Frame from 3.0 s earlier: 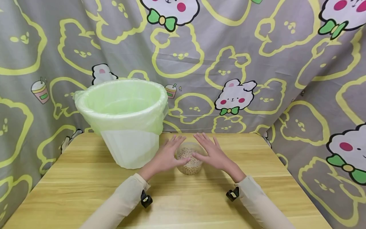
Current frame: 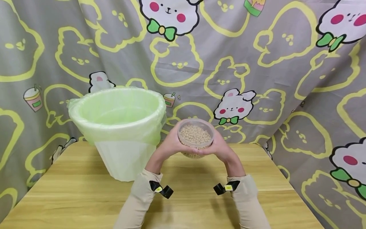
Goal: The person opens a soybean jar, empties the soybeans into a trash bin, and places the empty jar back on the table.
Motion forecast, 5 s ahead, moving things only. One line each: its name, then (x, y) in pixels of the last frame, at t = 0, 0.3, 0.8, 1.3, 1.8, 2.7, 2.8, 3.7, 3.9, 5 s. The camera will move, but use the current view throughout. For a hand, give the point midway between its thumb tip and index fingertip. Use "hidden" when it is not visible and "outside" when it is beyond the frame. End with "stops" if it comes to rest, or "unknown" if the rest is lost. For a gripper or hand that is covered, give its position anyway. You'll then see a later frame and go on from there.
clear round plastic jar: (195, 139) (194, 138) (194, 136) (195, 136) (194, 132) (205, 132) (205, 132) (218, 127) stops
clear round plastic lid: (196, 134) (194, 133) (194, 132) (195, 131) (194, 127) (190, 123) (189, 123) (188, 128) (187, 129) (178, 160)
left hand: (194, 135) (192, 134) (191, 130) (193, 130) (192, 126) (185, 122) (185, 122) (184, 126) (184, 129) (177, 157)
right hand: (197, 136) (195, 136) (196, 134) (197, 133) (197, 132) (205, 129) (205, 129) (220, 124) stops

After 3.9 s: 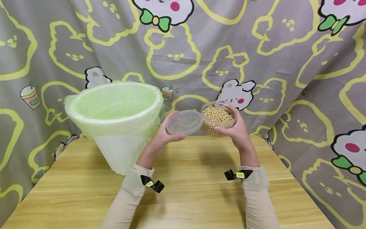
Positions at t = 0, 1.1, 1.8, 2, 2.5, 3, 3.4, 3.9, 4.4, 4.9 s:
clear round plastic jar: (218, 119) (215, 119) (213, 121) (212, 121) (212, 121) (211, 122) (211, 122) (206, 111) (187, 89) (171, 83)
clear round plastic lid: (184, 123) (177, 153) (178, 158) (178, 158) (179, 158) (176, 159) stops
left hand: (181, 122) (177, 151) (174, 160) (174, 159) (174, 156) (176, 126) (146, 106) (145, 109) stops
right hand: (221, 117) (219, 117) (216, 118) (216, 119) (216, 119) (215, 119) (215, 119) (210, 106) (189, 82) (171, 76)

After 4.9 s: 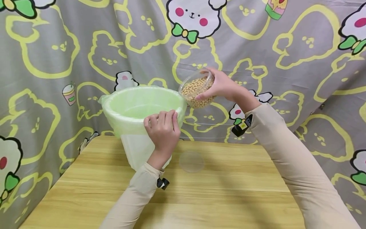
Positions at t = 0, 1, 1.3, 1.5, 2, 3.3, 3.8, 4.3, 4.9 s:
clear round plastic jar: (198, 89) (193, 85) (192, 84) (192, 84) (191, 84) (187, 83) (187, 82) (184, 82) (182, 81)
right hand: (198, 83) (192, 79) (191, 79) (190, 80) (189, 79) (184, 78) (183, 78) (182, 79) (180, 80)

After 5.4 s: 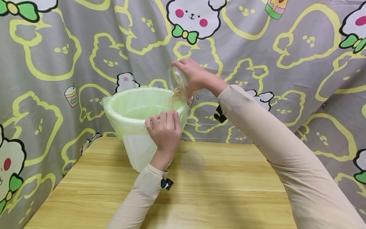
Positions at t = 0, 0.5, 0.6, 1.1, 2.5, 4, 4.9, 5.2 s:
clear round plastic jar: (181, 82) (179, 82) (179, 82) (175, 82) (169, 89) (180, 82) (226, 124) (225, 140)
right hand: (179, 82) (177, 82) (177, 81) (174, 81) (168, 81) (180, 85) (229, 121) (229, 138)

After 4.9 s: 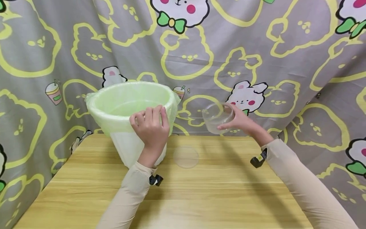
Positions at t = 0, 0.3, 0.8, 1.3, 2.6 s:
clear round plastic jar: (218, 118) (217, 135) (215, 148) (214, 151) hidden
right hand: (220, 115) (222, 132) (219, 144) (219, 149) unknown

